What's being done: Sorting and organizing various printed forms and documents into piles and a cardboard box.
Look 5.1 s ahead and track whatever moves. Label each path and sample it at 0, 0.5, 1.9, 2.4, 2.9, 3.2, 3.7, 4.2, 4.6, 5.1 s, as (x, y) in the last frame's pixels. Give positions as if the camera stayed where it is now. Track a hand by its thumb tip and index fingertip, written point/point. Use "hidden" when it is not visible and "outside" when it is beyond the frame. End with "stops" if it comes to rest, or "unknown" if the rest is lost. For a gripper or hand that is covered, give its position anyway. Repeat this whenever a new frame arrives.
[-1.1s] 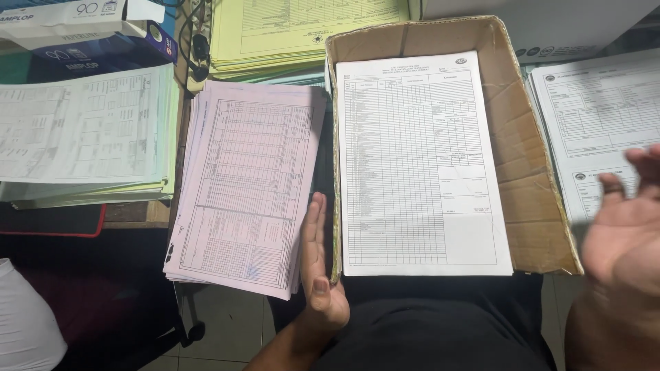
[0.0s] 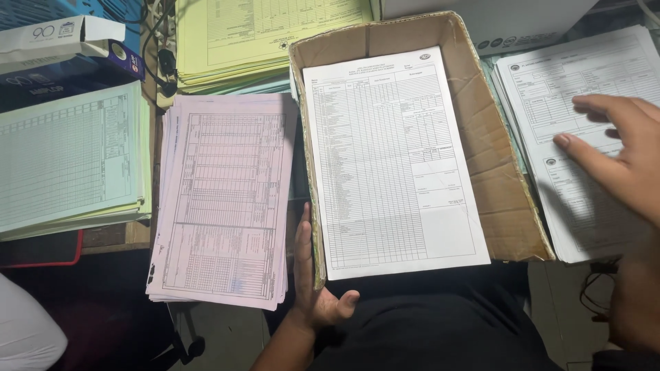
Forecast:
white printed form with logos: (593, 144) (596, 144) (584, 142) (551, 142) (554, 143) (553, 143) (549, 145) (548, 145) (545, 147) (543, 148)
left hand: (357, 293)/(306, 224) (350, 293)/(313, 225) (293, 282)/(291, 257) (287, 221)/(271, 198) (269, 214)/(260, 191) (275, 217)/(262, 193) (285, 223)/(258, 196) (279, 226)/(259, 204) (269, 224)/(257, 205) (257, 219)/(249, 212)
right hand: (563, 142)/(572, 104) (515, 124)/(551, 101) (568, 91)/(580, 108) (529, 108)/(556, 138) (531, 109)/(558, 138) (530, 110)/(554, 135) (530, 112)/(552, 136) (530, 112)/(550, 134) (527, 112)/(548, 137) (524, 112)/(547, 137)

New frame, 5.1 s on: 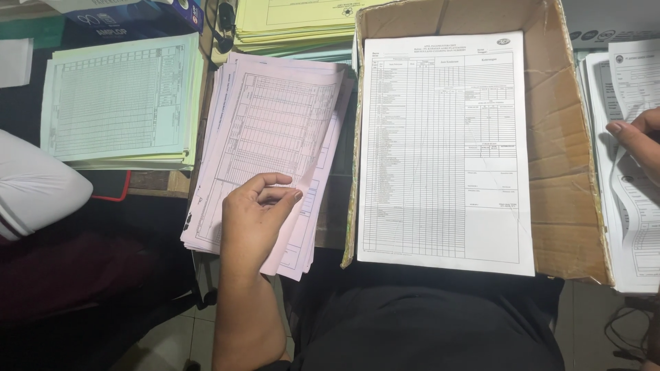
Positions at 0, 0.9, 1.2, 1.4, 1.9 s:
pink printed form: (272, 157) (274, 158) (291, 162) (321, 164) (446, 179)
white printed form with logos: (640, 165) (644, 165) (645, 165) (649, 166) outside
left hand: (300, 193)/(293, 184) (305, 191)/(279, 186) (296, 180)/(301, 174) (348, 199)/(346, 173) (542, 203)/(550, 159)
right hand: (610, 121)/(632, 153) (610, 124)/(631, 154) (609, 127)/(631, 155) (612, 128)/(631, 157) (625, 128)/(648, 161)

